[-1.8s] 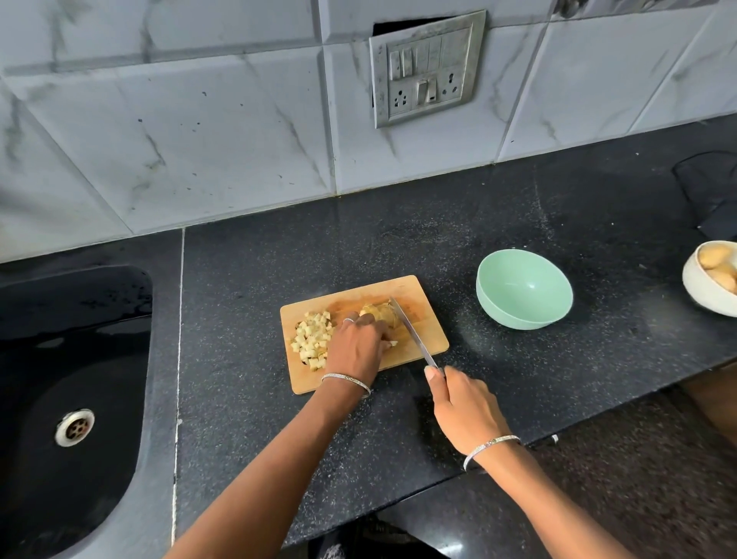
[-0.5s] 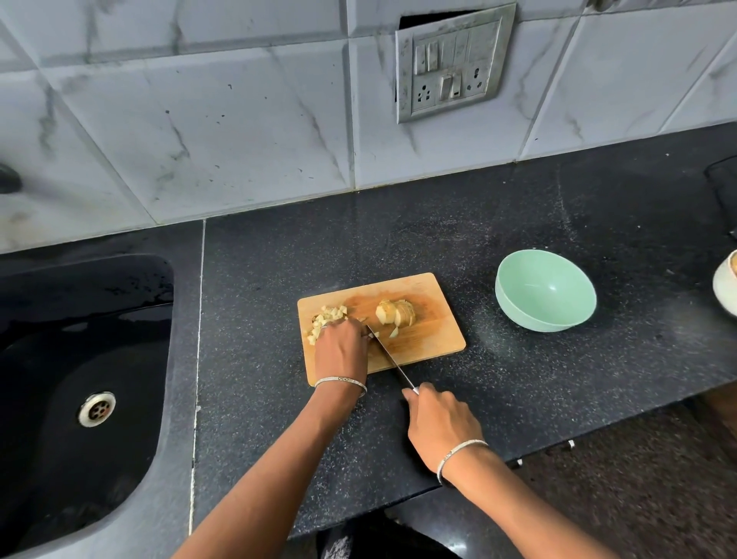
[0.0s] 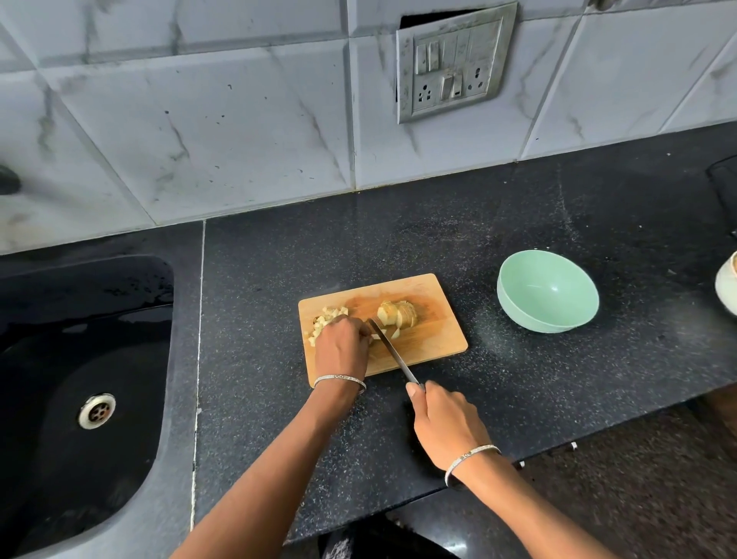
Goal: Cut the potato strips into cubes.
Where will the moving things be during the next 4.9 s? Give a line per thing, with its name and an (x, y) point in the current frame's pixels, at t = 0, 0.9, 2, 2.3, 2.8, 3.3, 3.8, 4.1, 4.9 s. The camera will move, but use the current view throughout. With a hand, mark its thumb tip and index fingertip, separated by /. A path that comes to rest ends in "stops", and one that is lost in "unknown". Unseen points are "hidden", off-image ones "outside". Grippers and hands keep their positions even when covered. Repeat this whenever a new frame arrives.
kitchen knife: (400, 361) (404, 370) (427, 354) (420, 360) (411, 365) (404, 370) (423, 350) (436, 340) (410, 341)
left hand: (363, 335)/(367, 331) (362, 328)/(357, 334) (391, 332)/(390, 330) (376, 331)/(372, 334) (370, 330)/(366, 333) (364, 329)/(359, 333) (376, 312)/(372, 300) (390, 315)/(381, 304) (389, 320)/(380, 308)
right hand: (412, 381)/(420, 403) (415, 388)/(425, 401) (439, 374)/(447, 394) (434, 379)/(443, 398) (425, 384)/(437, 409) (416, 394)/(429, 397) (435, 371)/(443, 394) (447, 361)/(453, 390) (420, 356)/(426, 378)

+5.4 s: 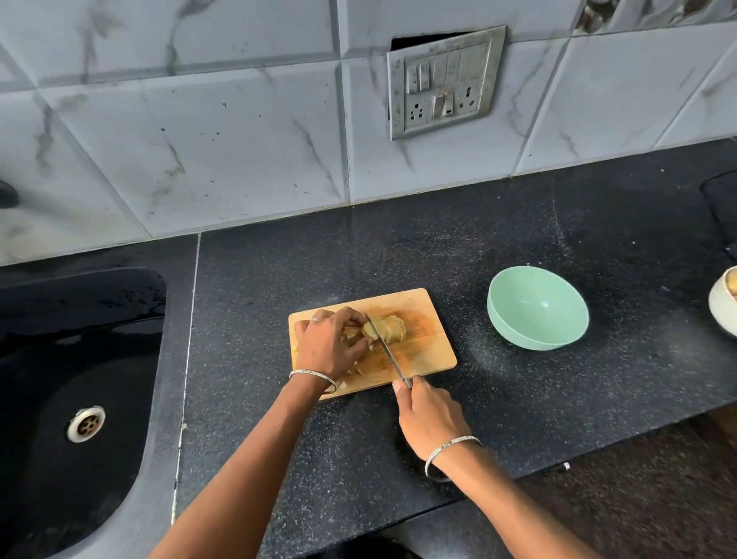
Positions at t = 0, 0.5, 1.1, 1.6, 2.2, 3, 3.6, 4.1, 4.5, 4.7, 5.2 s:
kitchen knife: (393, 358) (392, 358) (387, 358) (391, 358) (385, 355) (391, 371) (379, 360) (374, 359) (376, 370) (383, 376) (389, 357)
left hand: (371, 338)/(364, 320) (366, 343)/(358, 319) (367, 336)/(361, 317) (367, 338)/(363, 321) (369, 337)/(362, 317) (365, 337)/(362, 320) (360, 337)/(357, 322) (357, 336)/(356, 322) (357, 337)/(354, 326) (357, 338)/(352, 322) (357, 340)/(351, 330)
right hand: (400, 377)/(407, 395) (398, 376)/(406, 397) (391, 374)/(400, 396) (399, 373)/(408, 389) (390, 372)/(397, 394) (399, 393)/(409, 412) (384, 378)/(393, 403) (379, 377)/(387, 405) (378, 391)/(389, 412) (394, 399)/(405, 422) (394, 377)/(402, 401)

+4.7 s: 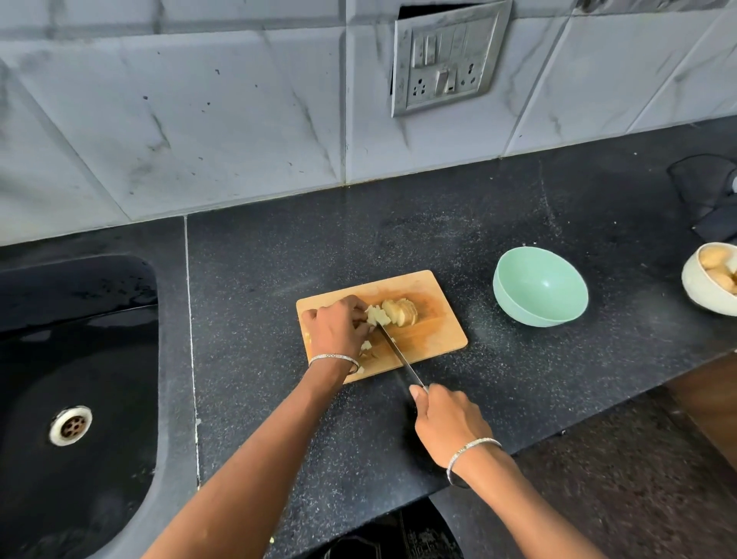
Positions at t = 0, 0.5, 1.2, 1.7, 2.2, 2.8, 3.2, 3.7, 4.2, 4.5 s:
kitchen knife: (403, 360) (408, 340) (392, 352) (388, 352) (396, 345) (424, 325) (425, 326) (408, 323) (387, 327) (407, 327)
left hand: (371, 323)/(366, 307) (371, 325)/(363, 315) (341, 317)/(343, 317) (357, 326)/(351, 320) (341, 315)/(345, 310) (383, 304)/(383, 292) (401, 308)/(395, 298) (403, 319)/(380, 290) (349, 308)/(344, 305) (360, 308)/(352, 302)
right hand: (417, 381)/(425, 402) (415, 360)/(423, 382) (400, 371)/(409, 398) (391, 373)/(402, 399) (399, 366)/(411, 385) (425, 347)/(433, 373) (426, 350)/(427, 374) (411, 344)/(417, 372) (392, 348)/(403, 375) (409, 346)/(414, 372)

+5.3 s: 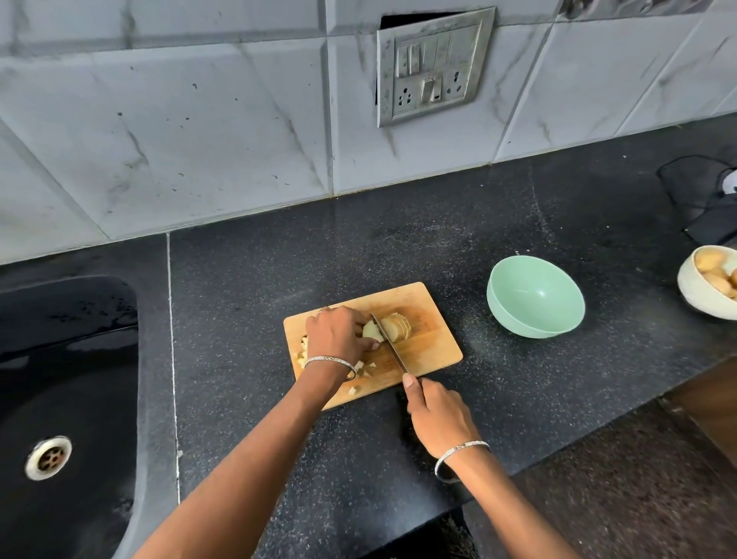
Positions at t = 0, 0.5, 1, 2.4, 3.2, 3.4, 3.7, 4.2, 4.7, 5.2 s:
kitchen knife: (395, 354) (393, 353) (393, 347) (387, 355) (383, 360) (396, 374) (389, 364) (387, 365) (387, 376) (397, 355)
left hand: (378, 342)/(363, 339) (374, 342)/(364, 319) (376, 344)/(365, 327) (367, 348)/(360, 341) (364, 344)/(363, 334) (369, 346)/(364, 337) (358, 344)/(360, 337) (357, 342)/(361, 338) (350, 337)/(357, 337) (339, 323)/(345, 322)
right hand: (408, 372)/(410, 402) (403, 372)/(405, 401) (403, 368)/(405, 396) (402, 371)/(409, 396) (392, 378)/(399, 403) (415, 396)/(421, 422) (405, 380)/(410, 410) (399, 382)/(406, 408) (404, 400)/(410, 427) (404, 376)/(412, 393)

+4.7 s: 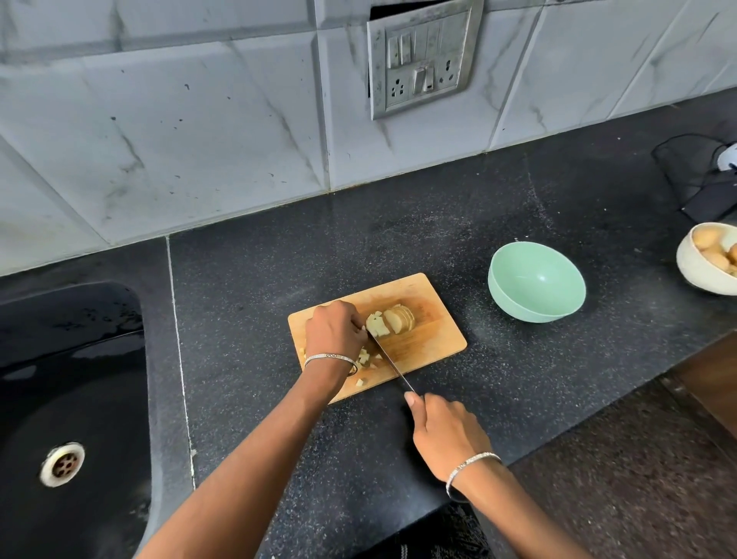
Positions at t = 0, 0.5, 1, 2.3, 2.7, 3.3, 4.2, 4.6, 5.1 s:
kitchen knife: (394, 367) (402, 346) (421, 332) (421, 332) (405, 343) (396, 335) (399, 345) (393, 339) (416, 353)
left hand: (355, 331)/(361, 330) (344, 317)/(350, 315) (370, 315)/(371, 298) (392, 332)/(375, 306) (390, 333)/(377, 308) (388, 332)/(376, 311) stops
right hand: (411, 389)/(418, 416) (411, 366)/(419, 382) (432, 352)/(436, 382) (435, 353)/(438, 384) (417, 361)/(421, 391) (404, 348)/(413, 376) (412, 360)/(420, 386) (402, 352)/(408, 372) (432, 373)/(440, 405)

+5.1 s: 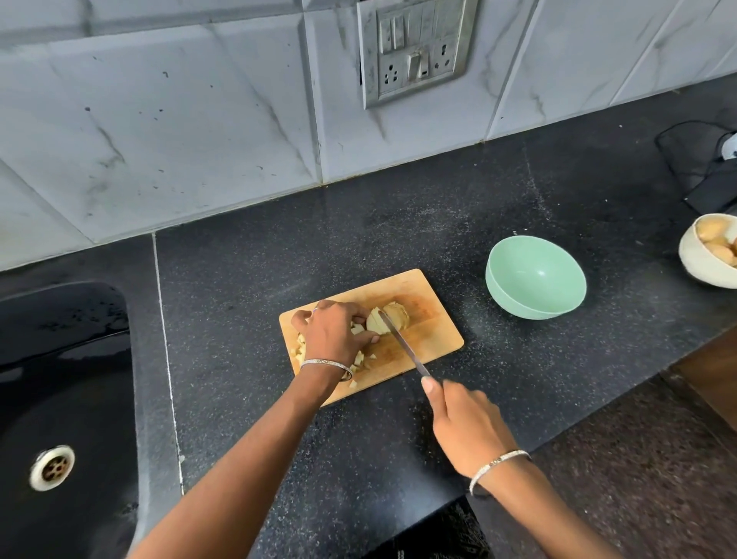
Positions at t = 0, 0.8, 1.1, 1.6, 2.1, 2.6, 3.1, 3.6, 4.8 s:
kitchen knife: (411, 354) (388, 346) (386, 346) (401, 364) (392, 349) (432, 329) (421, 339) (424, 336) (412, 336)
left hand: (380, 331)/(367, 314) (370, 329)/(362, 317) (370, 329)/(363, 319) (364, 321)/(360, 313) (347, 310)/(349, 298) (410, 316)/(394, 299) (406, 317)/(392, 305) (394, 326)/(377, 307) (396, 327)/(378, 299)
right hand: (428, 375)/(436, 407) (400, 366)/(408, 384) (395, 363)/(405, 378) (419, 384)/(428, 414) (403, 369)/(410, 397) (446, 353)/(445, 378) (437, 359)/(442, 388) (437, 357)/(439, 386) (423, 353)/(429, 384)

